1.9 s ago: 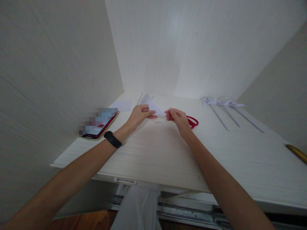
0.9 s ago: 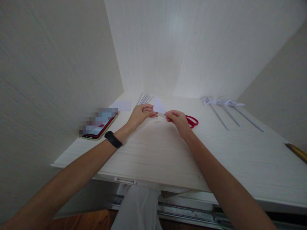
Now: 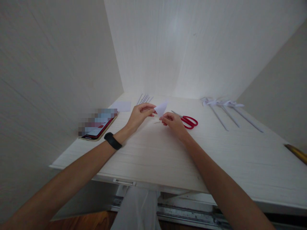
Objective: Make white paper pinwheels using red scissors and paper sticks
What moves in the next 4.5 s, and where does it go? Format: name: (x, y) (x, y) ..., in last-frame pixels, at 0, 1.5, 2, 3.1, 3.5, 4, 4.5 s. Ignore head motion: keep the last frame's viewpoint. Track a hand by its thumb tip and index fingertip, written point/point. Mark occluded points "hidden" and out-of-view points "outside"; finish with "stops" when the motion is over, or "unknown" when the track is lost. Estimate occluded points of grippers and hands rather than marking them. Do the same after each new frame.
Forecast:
white paper square: (161, 110) (160, 109) (157, 112) (152, 118) (151, 117) (154, 114) (157, 110)
left hand: (156, 109)/(156, 109) (157, 108)/(155, 109) (157, 111)/(153, 112) (154, 108)/(151, 110) (153, 108)/(150, 110) (156, 112)/(153, 109) (159, 122)/(157, 121)
right hand: (160, 118)/(162, 121) (159, 119)/(161, 122) (159, 121)/(160, 124) (158, 125)/(159, 127) (158, 125)/(159, 127) (158, 123)/(160, 125) (158, 120)/(161, 123)

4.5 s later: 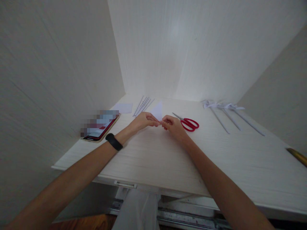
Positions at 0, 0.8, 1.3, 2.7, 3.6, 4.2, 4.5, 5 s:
white paper square: (158, 112) (159, 110) (159, 110) (160, 113) (158, 109) (153, 106) (159, 117) (160, 119)
left hand: (160, 124)/(158, 123) (157, 115)/(155, 116) (152, 109)/(150, 111) (154, 111)/(155, 111) (155, 110)/(154, 113) (155, 111)/(152, 114) (158, 119)/(155, 121) (157, 122)/(157, 122)
right hand: (160, 122)/(162, 125) (159, 121)/(162, 124) (159, 121)/(162, 125) (160, 119)/(163, 124) (159, 120)/(163, 124) (162, 117)/(162, 123) (170, 111)/(166, 117) (169, 112)/(167, 117)

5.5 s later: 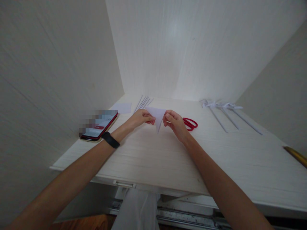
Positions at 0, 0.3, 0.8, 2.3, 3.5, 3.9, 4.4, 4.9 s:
left hand: (156, 120)/(155, 121) (156, 118)/(154, 120) (157, 119)/(155, 121) (160, 118)/(161, 119) (158, 124)/(161, 115) (159, 124)/(161, 116) (159, 120)/(163, 113) (159, 123)/(159, 120)
right hand: (165, 114)/(165, 116) (161, 118)/(162, 115) (162, 119)/(161, 116) (159, 120)/(163, 120) (164, 114)/(161, 115) (167, 111)/(164, 115) (172, 108)/(168, 112) (171, 108)/(164, 112)

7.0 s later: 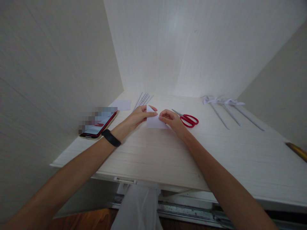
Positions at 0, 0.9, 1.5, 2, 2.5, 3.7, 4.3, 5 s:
white paper square: (154, 119) (152, 117) (154, 118) (148, 113) (146, 109) (153, 118) (151, 118) (154, 116)
left hand: (159, 115)/(156, 112) (157, 113)/(156, 106) (159, 116)/(158, 109) (154, 109)/(152, 102) (150, 104)/(148, 99) (159, 115)/(157, 109) (152, 106)/(149, 103) (156, 109)/(158, 103)

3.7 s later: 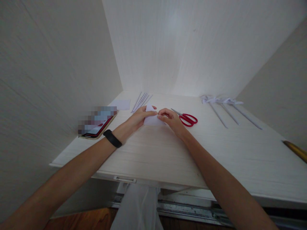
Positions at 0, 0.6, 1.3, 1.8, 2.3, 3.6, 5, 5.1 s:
white paper square: (152, 118) (150, 118) (154, 115) (158, 111) (154, 106) (155, 114) (158, 112) (157, 112)
left hand: (159, 114)/(156, 109) (151, 106)/(148, 102) (155, 108)/(157, 102) (156, 112)/(160, 100) (154, 106)/(155, 102) (158, 115)/(158, 109) stops
right hand: (157, 116)/(159, 117) (156, 118)/(159, 118) (160, 115)/(160, 116) (163, 112)/(162, 113) (159, 113)/(158, 111) (160, 113)/(160, 113) stops

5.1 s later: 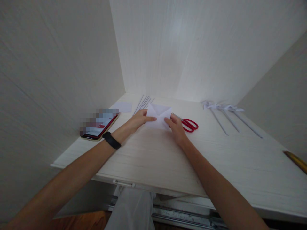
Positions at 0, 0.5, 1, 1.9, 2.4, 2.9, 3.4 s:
white paper square: (158, 116) (156, 116) (148, 110) (145, 104) (149, 103) (144, 102) (143, 101)
red scissors: (187, 124) (187, 124) (184, 123) (173, 113) (170, 117) (166, 121) (166, 126)
left hand: (159, 120)/(158, 115) (158, 115)/(157, 113) (150, 109)/(150, 107) (147, 100)/(145, 103) (148, 99)/(146, 103) (146, 100)/(143, 100) (144, 99)/(142, 97)
right hand: (164, 118)/(163, 118) (159, 121)/(161, 117) (182, 119)/(182, 121) (172, 111)/(171, 116) (169, 115)/(170, 123) (166, 120)/(166, 131) (164, 125)/(161, 135)

